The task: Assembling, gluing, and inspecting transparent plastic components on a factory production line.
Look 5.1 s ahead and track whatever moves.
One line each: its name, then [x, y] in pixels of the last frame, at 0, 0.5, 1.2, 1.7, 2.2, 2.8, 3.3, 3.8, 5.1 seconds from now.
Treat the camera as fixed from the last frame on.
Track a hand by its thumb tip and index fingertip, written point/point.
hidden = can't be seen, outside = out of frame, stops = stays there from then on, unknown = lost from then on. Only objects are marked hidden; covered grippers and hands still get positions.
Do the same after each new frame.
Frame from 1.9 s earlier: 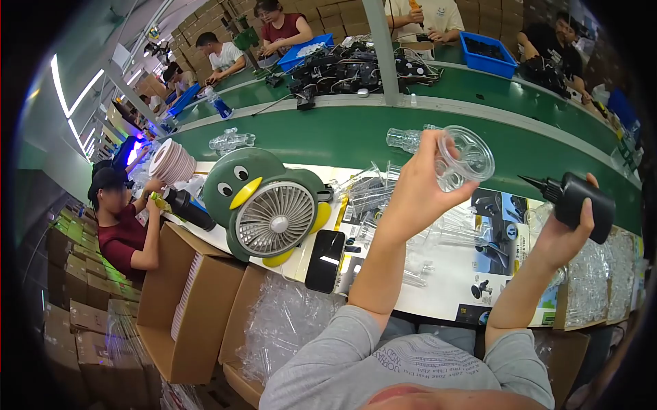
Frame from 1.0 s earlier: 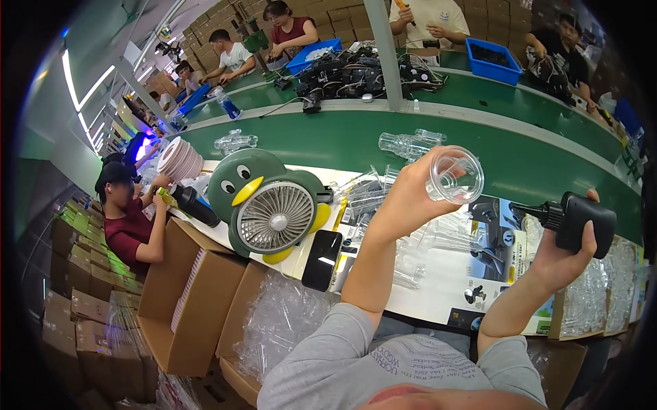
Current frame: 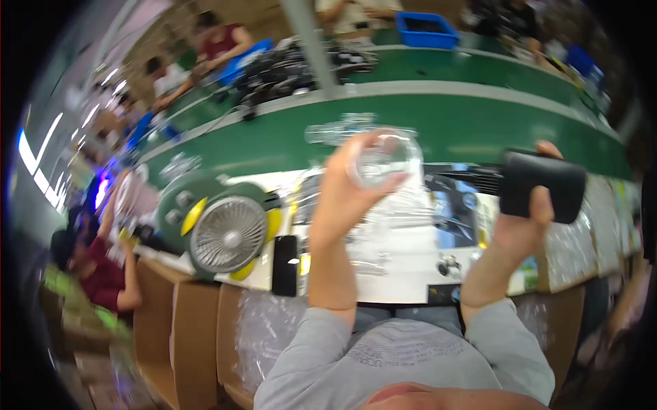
clear round flared plastic base: [384, 162] [379, 173] [378, 178] [377, 179] [376, 181] [375, 183] [376, 184] [377, 189] [375, 174]
black glue bottle: [534, 186] [518, 200] [512, 192] [513, 191] [513, 190] [518, 186] [520, 184] [522, 182] [517, 179]
right hand: [536, 190]/[545, 146] [510, 203]/[522, 159] [506, 194]/[513, 150] unknown

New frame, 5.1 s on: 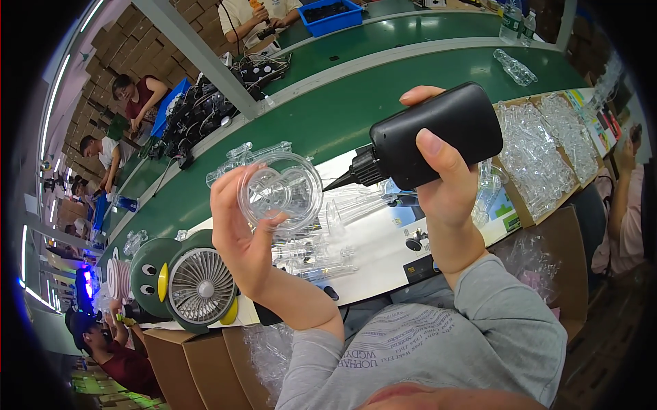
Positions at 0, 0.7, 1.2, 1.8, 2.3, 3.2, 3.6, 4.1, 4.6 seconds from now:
clear round flared plastic base: [280, 194] [281, 197] [282, 201] [288, 211] [295, 223] [306, 240] [313, 245] [316, 251] [323, 251]
left hand: [280, 210]/[250, 171] [267, 208]/[246, 165] [269, 211]/[246, 171] [268, 219]/[262, 174] [269, 225]/[266, 185] [283, 246]/[298, 199] [287, 250]/[306, 205] [293, 251]/[314, 210] [302, 246]/[322, 213]

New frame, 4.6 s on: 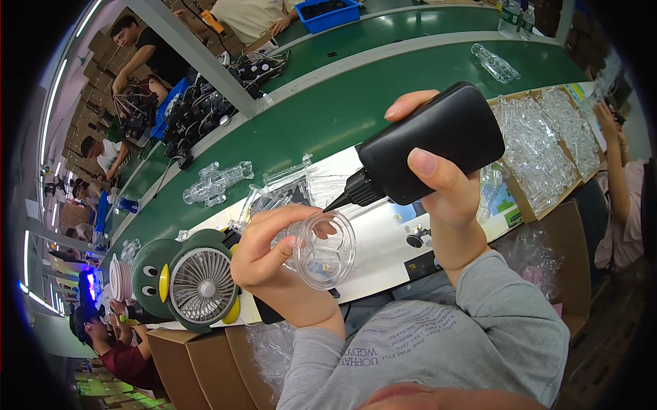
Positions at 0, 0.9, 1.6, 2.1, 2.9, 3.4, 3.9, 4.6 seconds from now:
clear round flared plastic base: [321, 250] [329, 243] [331, 235] [305, 225] [232, 207] [266, 200] [333, 167] [382, 191]
black glue bottle: [424, 147] [422, 156] [419, 154] [426, 107] [401, 138] [403, 147] stops
left hand: [300, 245]/[320, 212] [314, 237]/[331, 212] [316, 231]/[330, 207] [291, 222]/[307, 195] [203, 213]/[200, 179] [244, 210]/[238, 171] [334, 186]/[302, 151] [367, 223]/[337, 171]
right hand: [408, 160]/[405, 100] [406, 173]/[404, 111] [406, 171]/[394, 111] [420, 100]/[420, 66] [418, 149]/[390, 138] [417, 152]/[395, 147] [383, 210]/[353, 149] [379, 239]/[343, 176]

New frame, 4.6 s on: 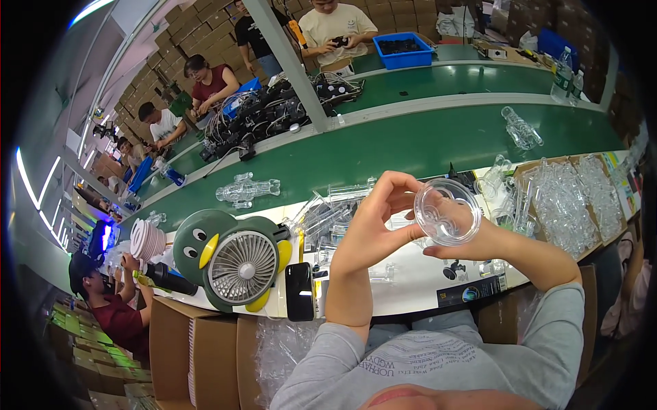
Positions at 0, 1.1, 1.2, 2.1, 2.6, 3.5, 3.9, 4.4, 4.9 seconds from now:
clear round flared plastic base: [445, 213] [462, 254] [460, 253] [541, 169] [520, 121] [500, 83] [449, 93] [414, 170] [456, 160]
clear rocket-shaped plastic body: [521, 129] [521, 129] [521, 129] [521, 129] [521, 129] [476, 79] [411, 92] [384, 137] [340, 166]
left hand: [432, 233]/[418, 187] [268, 273]/[265, 285] [261, 276]/[259, 276] [251, 285]/[253, 279] [254, 275]/[249, 264] [272, 289]/[261, 264] [345, 247]/[320, 200] [326, 148]/[353, 142] [285, 168]/[306, 148]
right hand: [429, 257]/[413, 197] [442, 296]/[431, 266] [441, 295]/[429, 265] [534, 181]/[521, 164] [506, 114]/[506, 116] [487, 77]/[484, 81] [443, 105]/[425, 97] [414, 200]/[410, 165] [443, 213]/[432, 163]

